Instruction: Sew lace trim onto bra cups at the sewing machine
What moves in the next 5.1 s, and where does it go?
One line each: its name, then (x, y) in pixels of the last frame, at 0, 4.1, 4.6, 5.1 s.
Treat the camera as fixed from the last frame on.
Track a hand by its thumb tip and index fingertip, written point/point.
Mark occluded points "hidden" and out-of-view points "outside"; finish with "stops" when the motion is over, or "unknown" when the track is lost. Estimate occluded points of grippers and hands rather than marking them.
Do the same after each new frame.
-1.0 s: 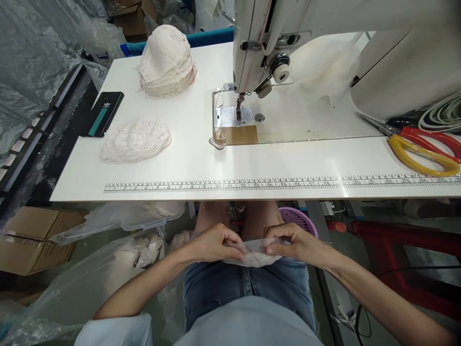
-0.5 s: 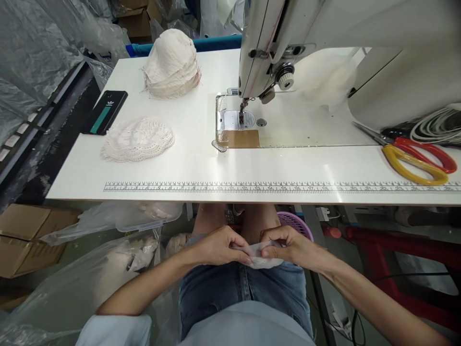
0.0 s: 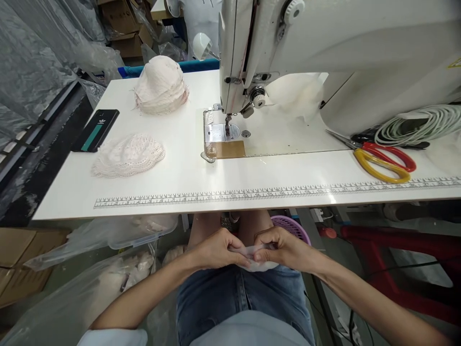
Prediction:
white lace bra cup piece: (257, 259) hidden hidden (339, 253)

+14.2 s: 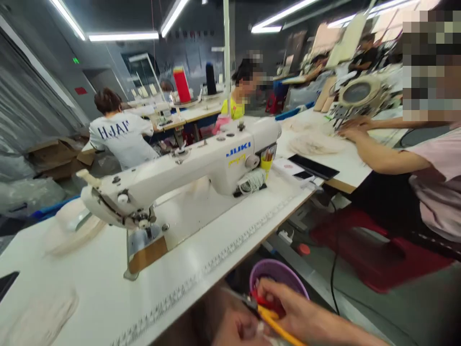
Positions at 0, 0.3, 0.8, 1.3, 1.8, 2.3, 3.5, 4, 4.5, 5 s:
white lace bra cup piece: (264, 333) (257, 342) (253, 345) outside outside outside outside outside outside outside
red and yellow handled scissors: (267, 312) (268, 295) (299, 326) (292, 330) hidden hidden (288, 340) (288, 332) (287, 325) (299, 342)
left hand: (273, 329)/(270, 332) (262, 326)/(262, 331) (259, 335)/(260, 332) (255, 336)/(257, 339) (250, 338)/outside (254, 342)/outside outside (259, 343)/outside (263, 342)/outside outside
right hand: (256, 322)/(255, 302) (269, 311)/(271, 290) outside/(284, 313) outside/(291, 330) unknown

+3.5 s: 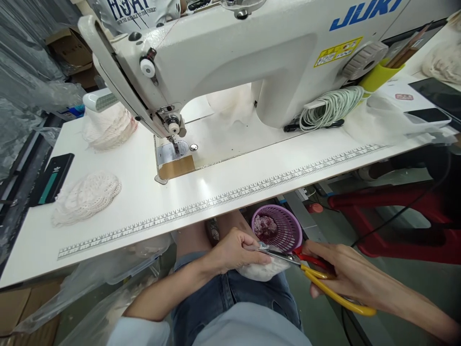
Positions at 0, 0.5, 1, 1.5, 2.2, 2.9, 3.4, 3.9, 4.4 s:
white lace bra cup piece: (262, 266) (266, 264) (271, 263) (268, 266) (268, 264) (265, 261) (257, 266) (258, 266) (263, 265)
red and yellow handled scissors: (312, 268) (313, 264) (315, 261) (319, 273) (313, 270) (329, 252) (310, 271) stops
left hand: (276, 262)/(254, 264) (279, 260)/(261, 264) (283, 260)/(272, 263) (277, 266)/(271, 264) (276, 260)/(272, 260) (276, 260)/(273, 249) (268, 266)/(262, 265) (269, 267)/(262, 265) (275, 265)/(266, 263)

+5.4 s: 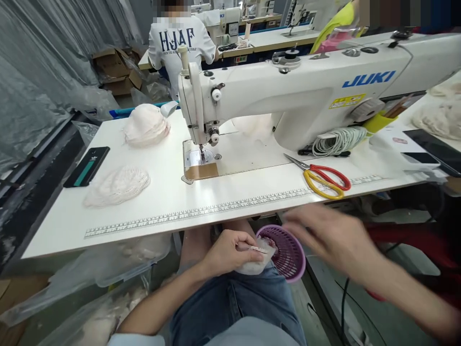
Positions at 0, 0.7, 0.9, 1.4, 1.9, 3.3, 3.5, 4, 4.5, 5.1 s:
white lace bra cup piece: (256, 258) (246, 273) (245, 272) (244, 273) (245, 274) (235, 271) (236, 271) (238, 270) (238, 269) (233, 274)
left hand: (267, 260)/(259, 255) (250, 278)/(247, 271) (248, 279)/(244, 271) (238, 273)/(239, 274) (243, 277)/(245, 274) (235, 278)/(237, 273) (236, 278)/(238, 273) (239, 276)/(237, 274) (239, 275)/(236, 274) (228, 274)/(232, 274)
right hand: (288, 219)/(290, 216) (249, 267)/(254, 275) (249, 264)/(252, 270) (253, 267)/(256, 273) (257, 281)/(255, 276) (241, 268)/(245, 273) (241, 273)/(243, 274) (243, 270)/(248, 273) (242, 267)/(246, 273) (239, 270)/(243, 273)

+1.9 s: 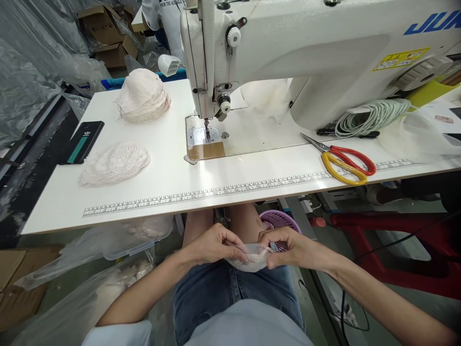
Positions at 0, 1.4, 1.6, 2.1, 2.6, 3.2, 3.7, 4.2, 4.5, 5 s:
white lace bra cup piece: (251, 258) (241, 254) (242, 254) (244, 253) (243, 252) (238, 256) (236, 256) (239, 257) stops
left hand: (250, 260)/(251, 257) (241, 261)/(243, 255) (242, 260)/(244, 255) (245, 258)/(242, 256) (245, 258)/(242, 256) (233, 257)/(238, 256) (233, 267)/(238, 259) (239, 263)/(240, 257) (240, 262)/(239, 261) (246, 259)/(242, 260)
right hand: (266, 265)/(262, 260) (247, 251)/(251, 256) (247, 256)/(249, 257) (249, 253)/(254, 256) (249, 250)/(252, 256) (245, 253)/(249, 256) (242, 255)/(247, 260) (246, 259)/(253, 262) (247, 258)/(253, 262) (243, 256)/(252, 261)

